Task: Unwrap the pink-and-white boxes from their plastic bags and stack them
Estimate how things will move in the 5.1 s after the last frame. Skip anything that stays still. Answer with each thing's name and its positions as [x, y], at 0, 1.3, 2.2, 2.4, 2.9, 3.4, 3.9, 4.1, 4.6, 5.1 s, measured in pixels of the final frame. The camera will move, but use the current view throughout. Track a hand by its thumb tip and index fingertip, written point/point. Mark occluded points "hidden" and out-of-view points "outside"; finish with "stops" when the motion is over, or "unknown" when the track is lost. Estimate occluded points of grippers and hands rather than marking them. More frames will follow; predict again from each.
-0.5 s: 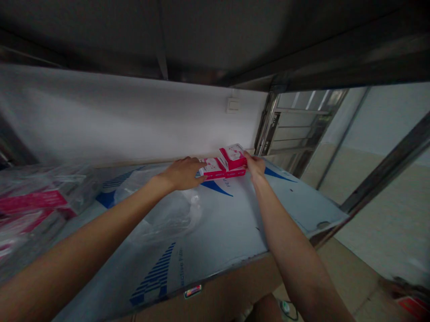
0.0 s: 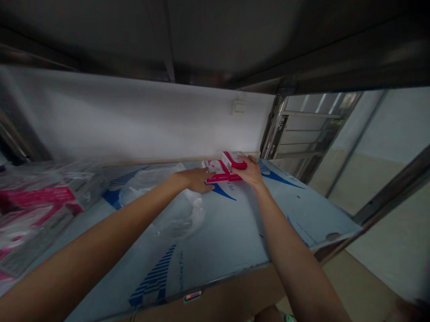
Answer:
clear plastic bag: [173, 217] [184, 184] [163, 195] [165, 193] [158, 190] [151, 191] [145, 206] [143, 212] [171, 189] [162, 182]
left hand: [213, 188]/[221, 179] [144, 196]/[143, 199] [134, 180]/[130, 169] [137, 192]/[135, 178] [128, 186]/[131, 177] [108, 175]/[109, 161] [92, 164]/[109, 175] [95, 165]/[116, 168] [129, 175]/[125, 151] [136, 179]/[136, 168]
right hand: [231, 168]/[239, 157] [179, 140]/[183, 138] [164, 210]/[168, 209] [164, 194]/[173, 197] [164, 186]/[171, 191] [175, 212]/[172, 209] [180, 169]/[184, 156] [174, 179]/[175, 168] [189, 162]/[196, 150] [186, 173]/[185, 166]

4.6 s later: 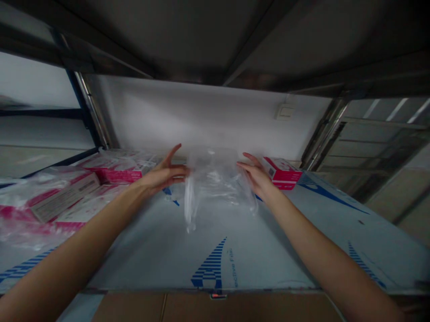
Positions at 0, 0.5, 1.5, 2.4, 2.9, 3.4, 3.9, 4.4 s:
clear plastic bag: [216, 186] [202, 178] [201, 185] [199, 182] stops
pink-and-white medicine box: [87, 207] [87, 207] [87, 207] [87, 207] [87, 207] [95, 208] [100, 250] [188, 248]
clear plastic bag: [87, 205] [87, 205] [87, 205] [87, 205] [87, 205] [95, 205] [94, 251] [184, 249]
left hand: [188, 168]/[181, 147] [183, 172]/[183, 162] [204, 190]/[201, 168] [199, 190]/[193, 171] [181, 168]/[180, 165] [111, 224]/[116, 203] [83, 290]/[105, 231] [169, 277]/[186, 215]
right hand: [236, 163]/[241, 152] [225, 173]/[225, 166] [201, 179]/[202, 165] [199, 182]/[208, 171] [193, 162]/[192, 158] [131, 211]/[116, 199] [136, 268]/[106, 221] [221, 277]/[187, 219]

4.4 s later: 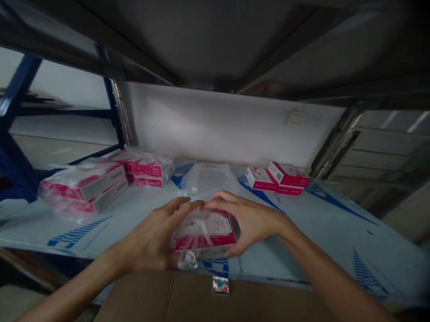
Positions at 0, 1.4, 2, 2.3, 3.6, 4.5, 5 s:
pink-and-white medicine box: [204, 232] [220, 214] [218, 211] [218, 213] [219, 207] [219, 210] [221, 211]
clear plastic bag: [200, 232] [217, 215] [216, 211] [217, 215] [218, 210] [216, 228] [217, 232]
left hand: [186, 256]/[201, 205] [205, 208]/[218, 203] [202, 201]/[217, 196] [207, 210]/[220, 206] [205, 205]/[197, 208] [205, 227]/[215, 199] [202, 230]/[218, 196]
right hand: [230, 260]/[202, 209] [228, 212]/[219, 198] [228, 209]/[222, 205] [226, 214]/[218, 201] [241, 207]/[244, 210] [236, 239]/[223, 195] [228, 210]/[227, 204]

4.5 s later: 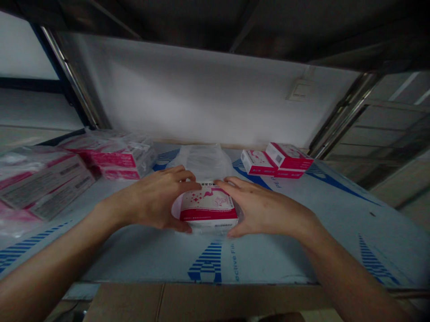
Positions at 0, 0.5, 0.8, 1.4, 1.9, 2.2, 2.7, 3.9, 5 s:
pink-and-white medicine box: [208, 205] [211, 207] [216, 210] [269, 137] [263, 147] [270, 155] [272, 154] [271, 154] [246, 143]
clear plastic bag: [207, 222] [209, 225] [206, 210] [206, 210] [206, 210] [206, 210] [206, 210] [206, 210] [212, 223]
left hand: [190, 228]/[203, 191] [187, 231]/[207, 188] [194, 228]/[201, 176] [215, 187]/[210, 177] [262, 164]/[261, 138] [261, 161]/[266, 152] [263, 159]/[265, 156] [257, 160]/[264, 151] [185, 203]/[197, 198]
right hand: [230, 238]/[214, 185] [220, 206]/[218, 196] [231, 205]/[222, 186] [282, 138]/[291, 136] [275, 141]/[281, 142] [282, 146]/[282, 145] [284, 153]/[279, 149] [282, 154]/[280, 147] [208, 197]/[193, 178]

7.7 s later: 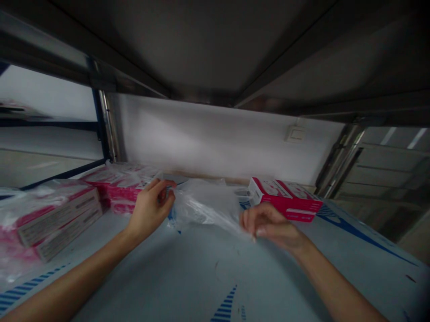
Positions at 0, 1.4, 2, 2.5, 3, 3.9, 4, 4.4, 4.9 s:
clear plastic bag: [208, 207] [215, 189] [211, 203] [209, 209] [210, 208] [203, 207] [203, 207] [203, 207] [205, 200]
pink-and-white medicine box: [132, 186] [132, 186] [132, 186] [132, 186] [132, 186] [132, 186] [132, 186] [135, 188] [141, 187]
clear plastic bag: [134, 181] [134, 181] [134, 181] [134, 181] [134, 181] [134, 181] [134, 181] [139, 181] [147, 182]
left hand: [173, 192]/[176, 187] [196, 168]/[191, 153] [202, 190]/[203, 180] [214, 200]/[206, 183] [213, 201]/[200, 186] [178, 203]/[182, 198] [161, 197]/[164, 191] [149, 197]/[135, 172] [151, 198]/[144, 182]
right hand: [259, 237]/[252, 235] [239, 168]/[243, 164] [230, 189]/[226, 180] [213, 195]/[217, 186] [213, 198]/[219, 188] [195, 190]/[193, 184] [174, 183]/[170, 182] [151, 176]/[151, 168] [181, 197]/[182, 184]

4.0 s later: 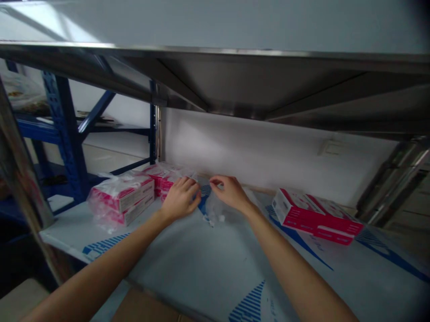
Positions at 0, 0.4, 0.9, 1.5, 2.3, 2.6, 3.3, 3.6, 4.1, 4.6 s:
clear plastic bag: [232, 207] [232, 207] [235, 202] [248, 200] [248, 195] stops
pink-and-white medicine box: [173, 182] [177, 183] [183, 183] [184, 181] [212, 223] [244, 236] [247, 238] stops
clear plastic bag: [176, 177] [180, 178] [187, 180] [189, 179] [213, 220] [246, 231] [248, 233] [246, 233] [250, 227] [251, 230]
left hand: [201, 194]/[202, 189] [189, 192]/[180, 171] [192, 194]/[187, 180] [193, 192]/[191, 182] [195, 232]/[215, 208] [226, 253]/[248, 223] [236, 233]/[249, 231] [237, 233]/[242, 229] [238, 220]/[246, 221] [236, 228]/[239, 222]
right hand: [212, 184]/[208, 182] [191, 176]/[189, 169] [213, 197]/[213, 186] [221, 201]/[219, 195] [264, 219]/[256, 211] [268, 223]/[263, 217] [261, 237]/[250, 224] [260, 236]/[248, 224] [264, 225]/[263, 222] [264, 226]/[263, 217]

